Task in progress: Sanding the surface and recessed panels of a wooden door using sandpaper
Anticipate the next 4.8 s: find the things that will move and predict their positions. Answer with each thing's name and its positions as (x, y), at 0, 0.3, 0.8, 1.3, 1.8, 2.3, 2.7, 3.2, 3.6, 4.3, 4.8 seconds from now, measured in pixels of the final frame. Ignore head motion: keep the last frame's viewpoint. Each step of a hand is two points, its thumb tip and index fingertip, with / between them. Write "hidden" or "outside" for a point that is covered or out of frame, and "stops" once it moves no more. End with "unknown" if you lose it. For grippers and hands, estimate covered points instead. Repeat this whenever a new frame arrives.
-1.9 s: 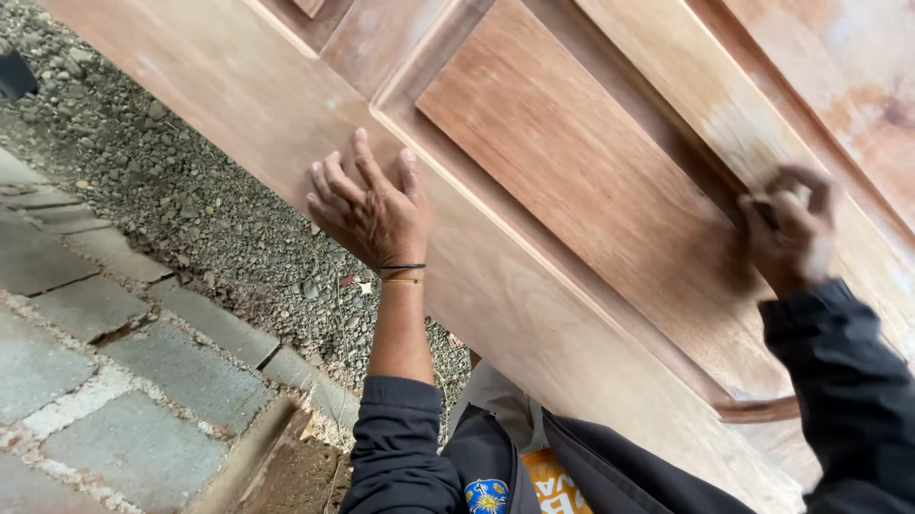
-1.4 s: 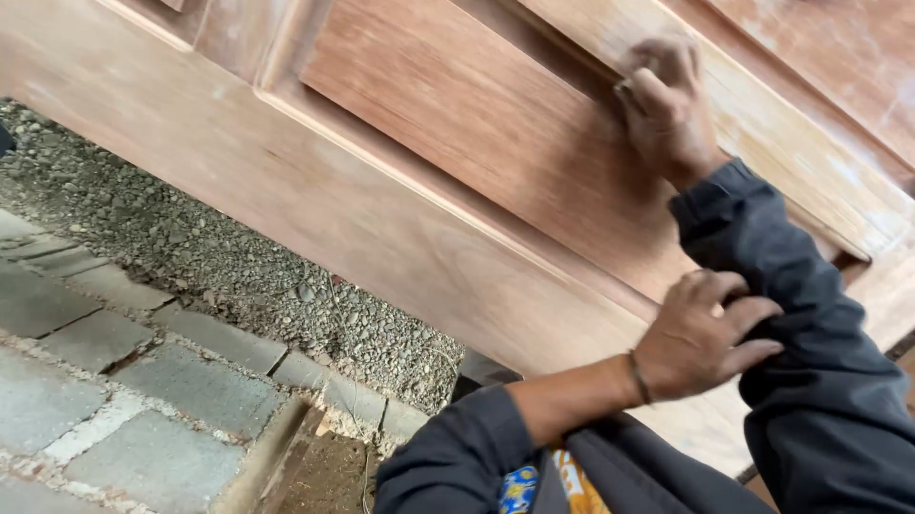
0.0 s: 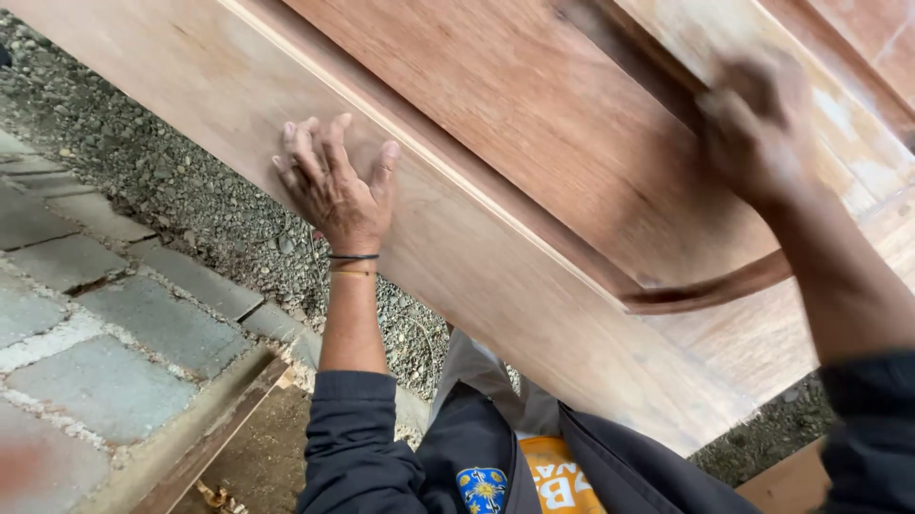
folded dark sandpaper: hidden hidden (684, 99) (687, 98) (690, 96) (801, 188) (781, 167) (778, 152) (822, 179) (859, 210) (818, 203)
left hand: (391, 143)/(340, 117) (392, 138)/(339, 112) (382, 146)/(330, 120) (372, 146)/(324, 121) (378, 139)/(332, 117) (412, 171)/(372, 148) (416, 172)/(378, 151) (417, 173)/(375, 152) (413, 171)/(375, 151) stops
right hand: (712, 91)/(709, 95) (681, 59)/(684, 73) (685, 78)/(687, 96) outside (686, 89)/(695, 102) (799, 188)/(816, 203) (795, 164)/(798, 168) (756, 152)/(781, 150) (805, 171)/(851, 186) (830, 212)/(866, 218) (809, 199)/(832, 205)

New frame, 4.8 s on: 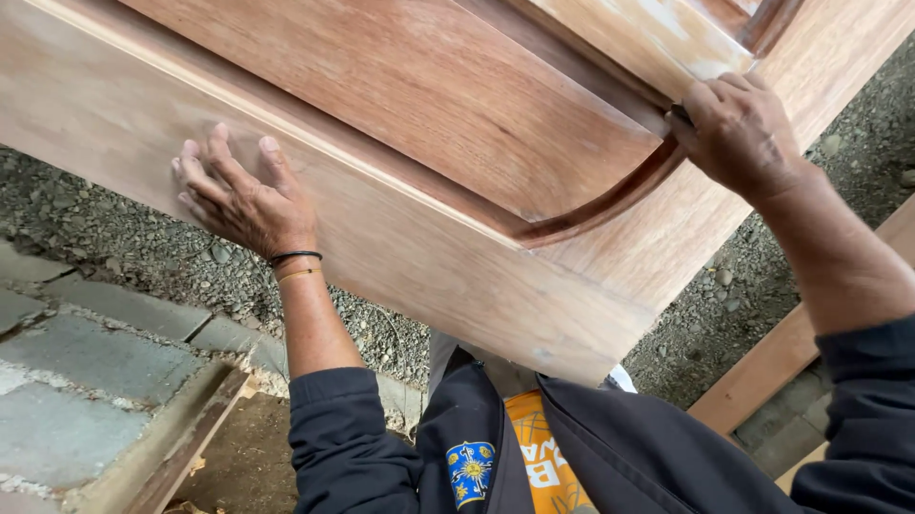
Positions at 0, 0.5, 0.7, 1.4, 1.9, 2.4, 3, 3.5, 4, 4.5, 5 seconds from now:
folded dark sandpaper: (679, 114) hidden hidden hidden hidden outside (530, 5) (509, 3) (500, 6) outside outside
left hand: (260, 141)/(218, 127) (260, 148)/(209, 136) (249, 148)/(199, 133) (264, 160)/(210, 153) (251, 159)/(202, 146) (249, 153)/(204, 140) (255, 138)/(209, 123) (252, 139)/(202, 124) (152, 107)/(85, 90) outside outside
right hand: (671, 112)/(691, 114) (689, 109)/(690, 127) (686, 117)/(687, 123) (652, 41)/(655, 40) (668, 85)/(683, 99) outside (544, 12)/(545, 16) outside/(527, 7) outside/(519, 34) outside outside

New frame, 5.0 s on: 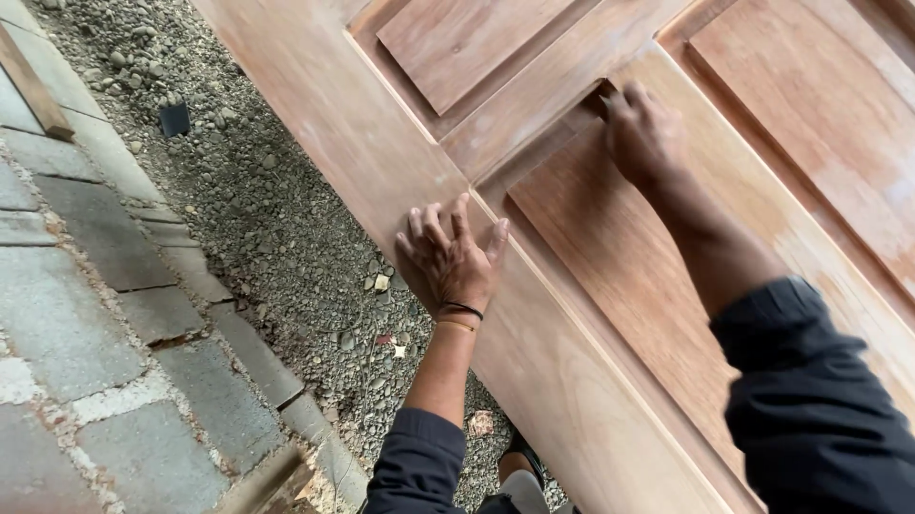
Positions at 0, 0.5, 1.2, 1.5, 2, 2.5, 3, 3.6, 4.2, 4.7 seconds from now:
folded dark sandpaper: (606, 97) (635, 128) (679, 174) (609, 103) (869, 418) (856, 393) (912, 453) outside outside outside
left hand: (506, 226)/(459, 198) (501, 219)/(453, 193) (503, 219)/(459, 191) (504, 219)/(459, 196) (496, 215)/(462, 187) (664, 329)/(650, 292) (677, 333)/(652, 295) (686, 332)/(657, 293) (693, 330)/(662, 296) (694, 331)/(663, 297)
right hand: (611, 127)/(623, 120) (601, 98)/(606, 94) (675, 171)/(683, 186) (615, 110)/(615, 119) (854, 416)/(860, 407) (857, 409)/(861, 403) (914, 459)/(912, 458) outside outside outside

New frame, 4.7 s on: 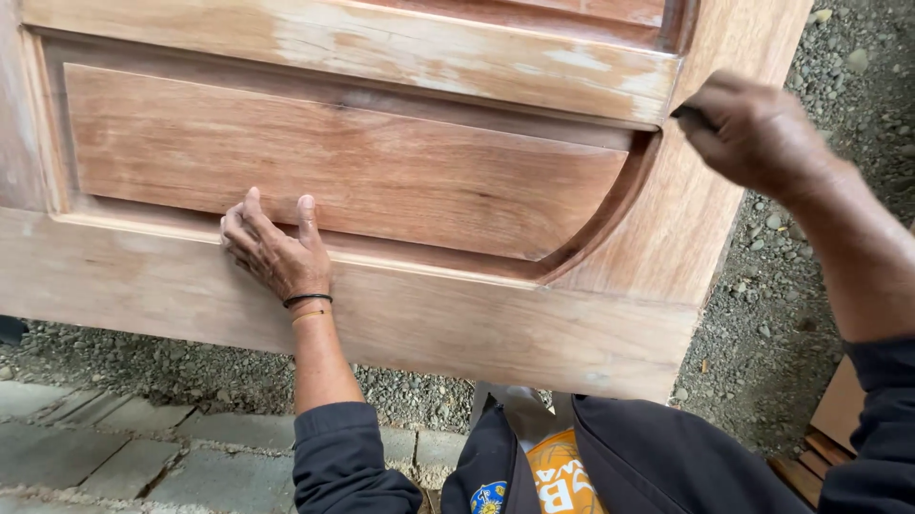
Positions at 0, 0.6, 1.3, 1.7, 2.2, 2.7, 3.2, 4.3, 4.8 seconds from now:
folded dark sandpaper: (689, 114) (648, 133) (420, 111) (172, 69) (51, 39) (81, 34) (156, 54) (477, 132) (326, 131)
left hand: (304, 196)/(254, 192) (303, 199)/(252, 194) (302, 208)/(243, 200) (266, 231)/(209, 209) (60, 229)/outside (52, 231)/outside (35, 231)/outside (220, 100)/(197, 93) (146, 182)/(77, 149)
right hand: (684, 116)/(692, 121) (673, 125)/(670, 144) (428, 110)/(437, 113) (192, 78)/(189, 71) (71, 50)/(68, 43) (100, 44)/(99, 40) (153, 54)/(182, 63) (478, 135)/(477, 135) (369, 162)/(331, 121)

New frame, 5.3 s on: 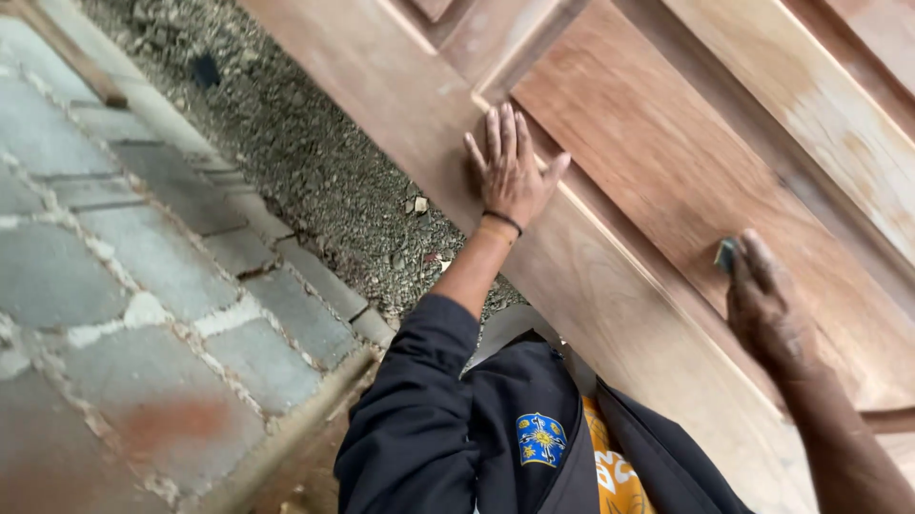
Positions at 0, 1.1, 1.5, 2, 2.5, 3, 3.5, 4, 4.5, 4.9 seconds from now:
folded dark sandpaper: (728, 254) (574, 194) (562, 174) (547, 151) (601, 184) (600, 137) (565, 99) (604, 110) (593, 102) (651, 144)
left hand: (570, 161)/(522, 111) (479, 122)/(433, 102) (473, 121)/(433, 101) (476, 123)/(433, 105) (477, 124)/(435, 104) (472, 135)/(432, 113) stops
right hand: (739, 280)/(728, 248) (576, 198)/(571, 175) (549, 179)/(533, 155) (554, 157)/(540, 130) (595, 201)/(583, 176) (541, 157)/(535, 130) (507, 122)/(503, 92) (552, 124)/(543, 100) (528, 117)/(528, 93) (590, 143)/(577, 121)

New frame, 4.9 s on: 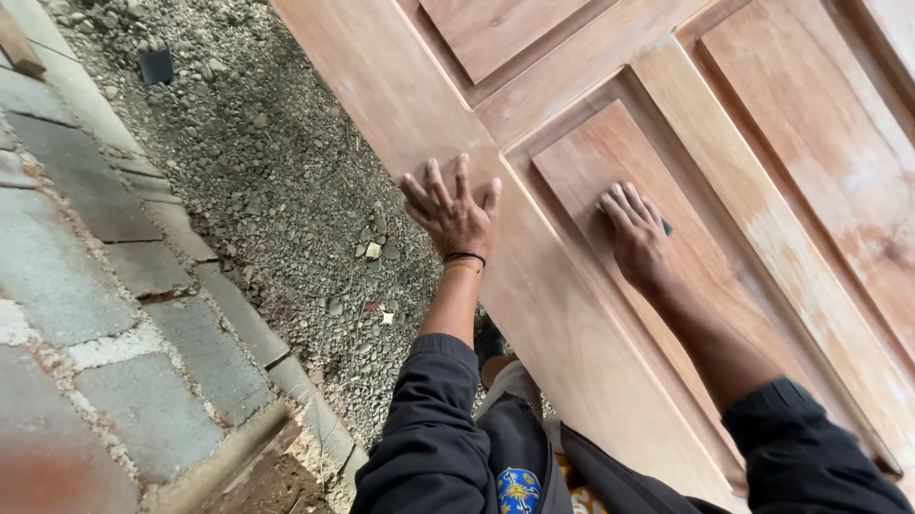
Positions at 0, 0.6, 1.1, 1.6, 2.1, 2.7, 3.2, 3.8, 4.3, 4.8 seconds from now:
folded dark sandpaper: (663, 226) (654, 189) (671, 187) hidden hidden (661, 136) (652, 136) (640, 135) (638, 154) (630, 163)
right hand: (607, 215)/(600, 194) (608, 180)/(596, 162) (625, 179)/(608, 161) (646, 194)/(626, 160) (630, 152)/(612, 130) (609, 136)/(597, 119) (615, 144)/(596, 125) (596, 147)/(576, 130) (594, 163)/(573, 147) (583, 171)/(565, 157)

